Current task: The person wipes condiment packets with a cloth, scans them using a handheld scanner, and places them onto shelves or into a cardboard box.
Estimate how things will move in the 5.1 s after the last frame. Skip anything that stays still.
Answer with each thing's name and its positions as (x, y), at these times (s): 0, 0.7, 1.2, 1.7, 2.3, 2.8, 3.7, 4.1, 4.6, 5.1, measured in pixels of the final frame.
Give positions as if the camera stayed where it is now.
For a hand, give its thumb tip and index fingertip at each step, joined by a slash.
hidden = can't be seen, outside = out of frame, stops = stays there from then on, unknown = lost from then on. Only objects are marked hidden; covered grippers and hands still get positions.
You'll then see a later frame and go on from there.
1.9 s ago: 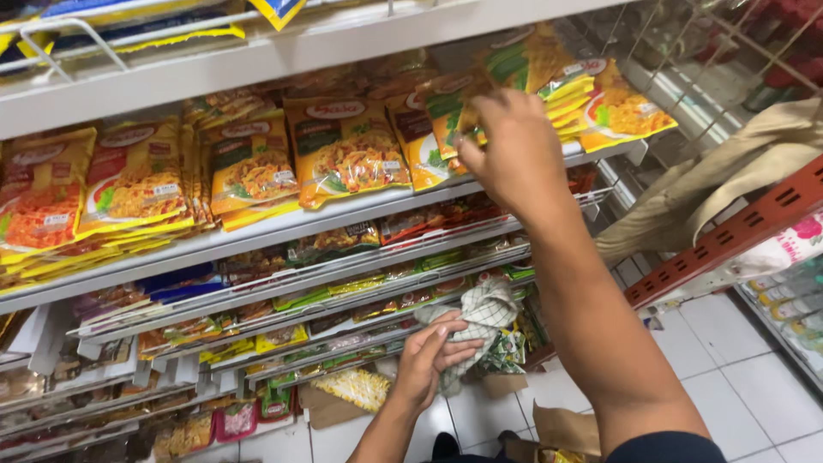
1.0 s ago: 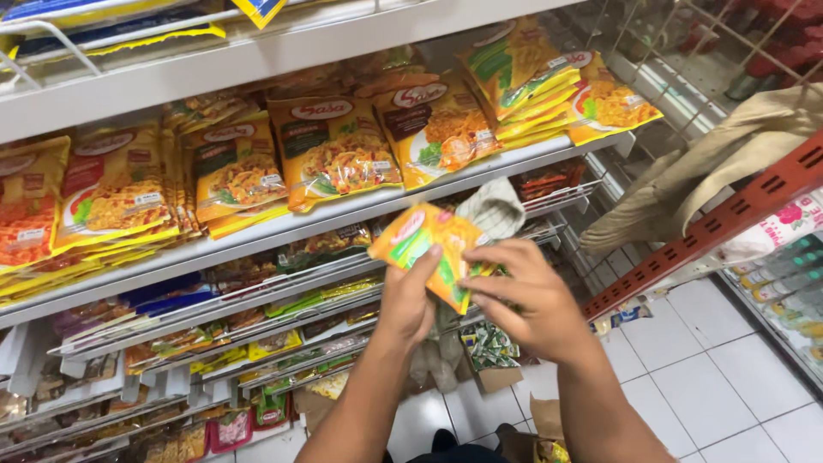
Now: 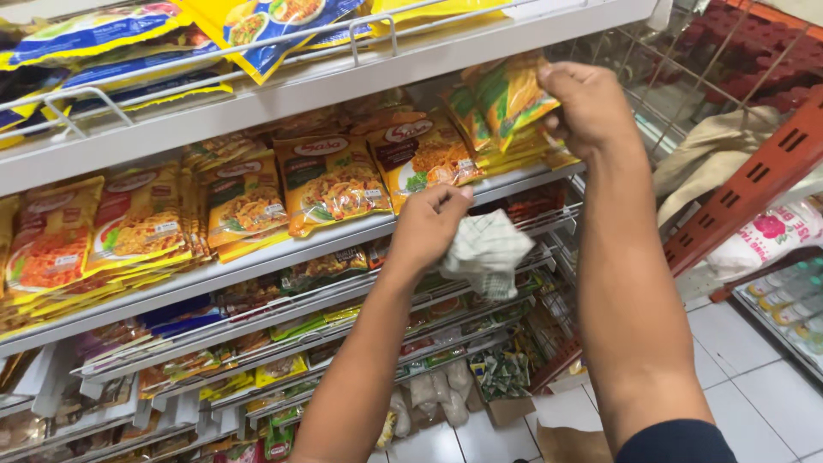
green-checked white cloth: (487, 251) (487, 195) (493, 188) (494, 181) (479, 170) (478, 179) (488, 178) (490, 195) (493, 194) (501, 195)
orange and green Sasa packet: (517, 96) (504, 87) (511, 81) (500, 76) (506, 67) (505, 77) (518, 71) (504, 87) (504, 86) (516, 83)
stack of orange and green Sasa packets: (495, 129) (495, 129) hidden hidden (519, 112) (520, 115) (536, 117) (532, 120) (526, 125) (523, 120)
left hand: (470, 190)/(470, 203) (490, 107)/(485, 116) (491, 105)/(496, 105) (476, 90)/(470, 85) (472, 105)/(476, 106) (461, 99)/(467, 97) (488, 106)/(494, 113) (486, 110)/(485, 106) (489, 106)/(471, 82) (497, 101)/(482, 77)
right hand: (542, 72)/(535, 83) (530, 75)/(538, 86) (525, 76)/(528, 80) (510, 68)/(525, 60) (523, 70)/(527, 57) (540, 75)/(543, 70) (549, 74)/(542, 69) (534, 76)/(536, 63) (542, 68)/(535, 61) (524, 103)/(546, 76)

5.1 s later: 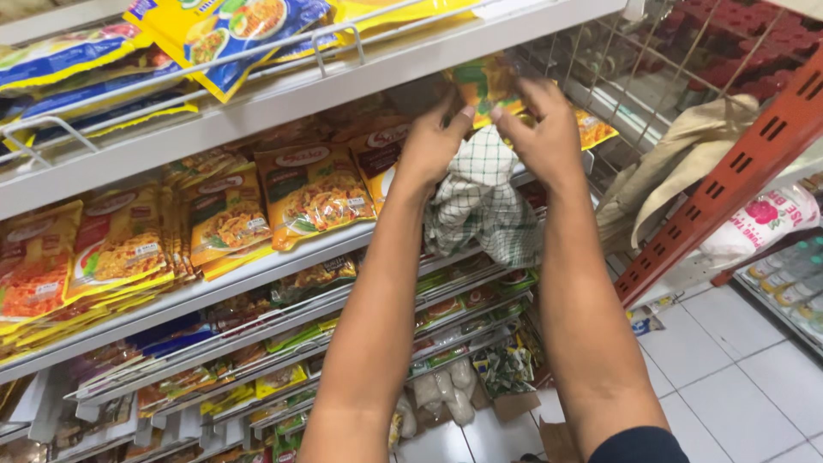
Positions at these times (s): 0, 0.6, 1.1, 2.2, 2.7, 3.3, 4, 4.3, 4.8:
green-checked white cloth: (482, 199) (484, 203) (476, 213) (478, 345) outside outside outside outside outside
orange and green Sasa packet: (489, 87) (491, 81) (482, 84) (472, 92) stops
orange and green Sasa packet: hidden hidden hidden hidden hidden (584, 454) (579, 462) outside outside
left hand: (470, 106)/(456, 83) (476, 121)/(458, 86) (466, 133)/(455, 104) (450, 292)/(464, 291) outside outside (568, 454)/(568, 439) outside (500, 453)/(527, 453)
right hand: (497, 107)/(518, 78) (499, 99)/(519, 72) (496, 102)/(510, 75) (501, 376)/(501, 333) outside outside outside outside outside

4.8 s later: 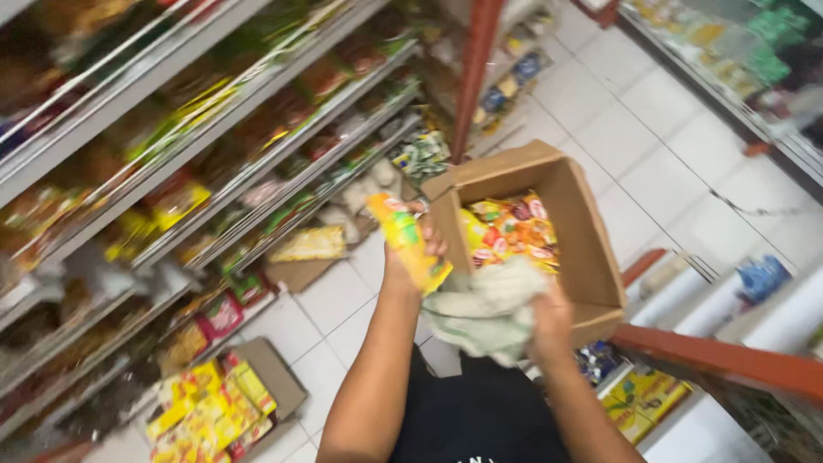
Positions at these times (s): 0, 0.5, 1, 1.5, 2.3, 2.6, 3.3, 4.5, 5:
green-checked white cloth: (489, 311) (365, 282) (365, 301) (503, 297) (477, 314) (477, 314) hidden hidden hidden
orange and green Sasa packet: (408, 242) (355, 277) (339, 308) (310, 299) (274, 289) (283, 249) outside outside outside
left hand: (404, 202)/(426, 192) (368, 260)/(396, 258) (311, 272)/(340, 276) (305, 281)/(327, 276) (273, 279)/(281, 258) (296, 250)/(301, 231) outside outside outside
right hand: (531, 287)/(524, 263) (363, 331)/(377, 286) (343, 322)/(363, 282) (543, 275)/(577, 275) (321, 304)/(322, 305) (328, 253)/(325, 240) outside outside outside

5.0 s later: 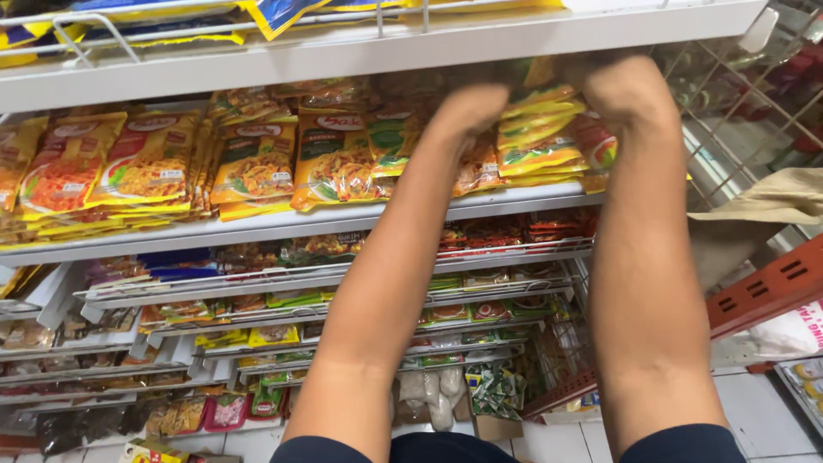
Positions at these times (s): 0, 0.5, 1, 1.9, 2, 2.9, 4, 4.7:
stack of orange and green Sasa packets: (540, 105) (511, 95) hidden hidden hidden hidden hidden hidden
orange and green Sasa packet: (392, 141) (392, 141) (392, 141) (392, 141) (392, 141) (435, 149) (403, 143) (531, 128)
left hand: (512, 88)/(513, 98) (461, 49)/(470, 51) (477, 47)/(482, 52) (486, 44)/(485, 48) (487, 49)/(485, 52) (434, 142)/(400, 143) (387, 128)/(381, 114) (513, 137)/(499, 125)
right hand: (563, 64)/(564, 59) (531, 37)/(540, 11) (504, 93)/(510, 46) (493, 92)/(501, 57) (497, 88)/(511, 50) (518, 159)/(525, 120) (503, 174)/(511, 146) (572, 146)/(556, 123)

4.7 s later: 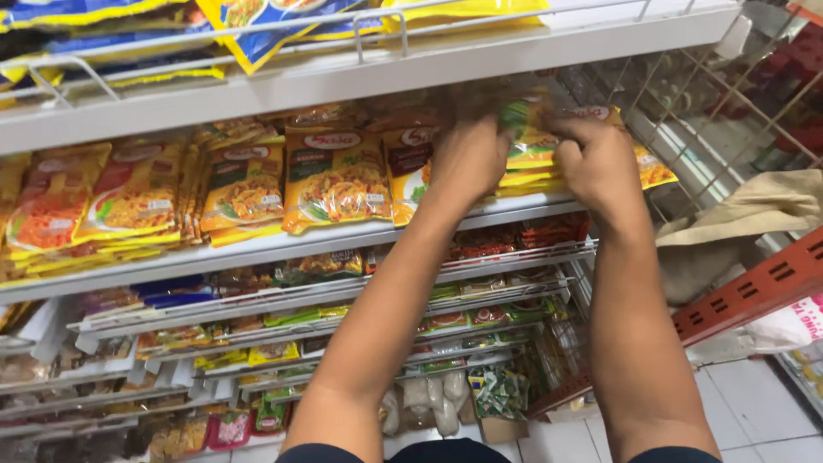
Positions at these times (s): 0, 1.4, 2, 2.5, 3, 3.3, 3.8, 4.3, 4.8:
left hand: (510, 138)/(494, 127) (528, 145)/(514, 121) (527, 158)/(512, 144) (521, 446)/(527, 442) outside outside outside (522, 446)/(517, 436) outside
right hand: (569, 145)/(552, 122) (559, 145)/(558, 125) (560, 157)/(563, 136) outside/(499, 457) outside outside outside outside outside

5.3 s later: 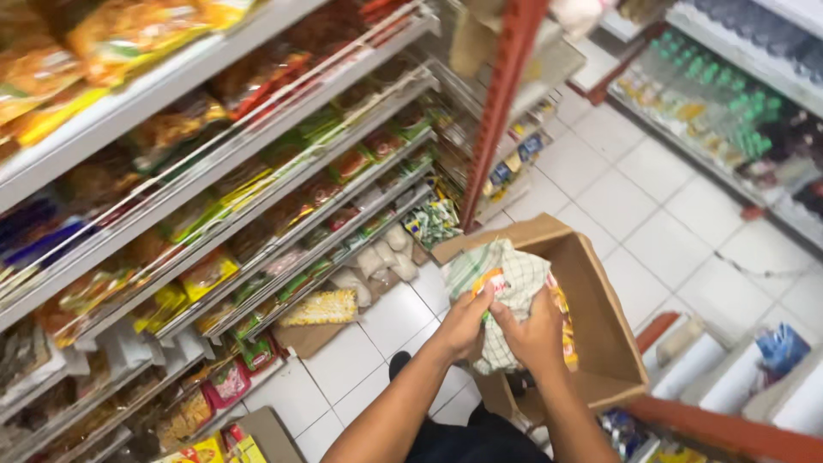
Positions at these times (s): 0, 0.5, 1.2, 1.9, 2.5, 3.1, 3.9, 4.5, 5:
green-checked white cloth: (504, 286) (449, 296) (482, 285) (495, 309) (578, 347) (541, 304) (479, 328) (501, 341) (499, 307)
orange and green Sasa packet: (487, 284) (352, 335) (278, 381) (433, 346) (536, 354) (411, 386) (337, 420) (376, 381) (403, 387)
left hand: (488, 285)/(510, 280) (400, 288)/(416, 270) (379, 303)/(392, 275) (482, 289)/(502, 270) (516, 282)/(543, 268) (440, 289)/(466, 295) (399, 307)/(437, 293) (393, 296)/(421, 278) (391, 299)/(404, 281)
right hand: (496, 304)/(523, 278) (464, 293)/(462, 281) (497, 274)/(493, 274) (495, 304)/(508, 274) (588, 325)/(574, 298) (538, 320)/(530, 298) (472, 346)/(468, 323) (551, 314)/(530, 303) (530, 287)/(529, 289)

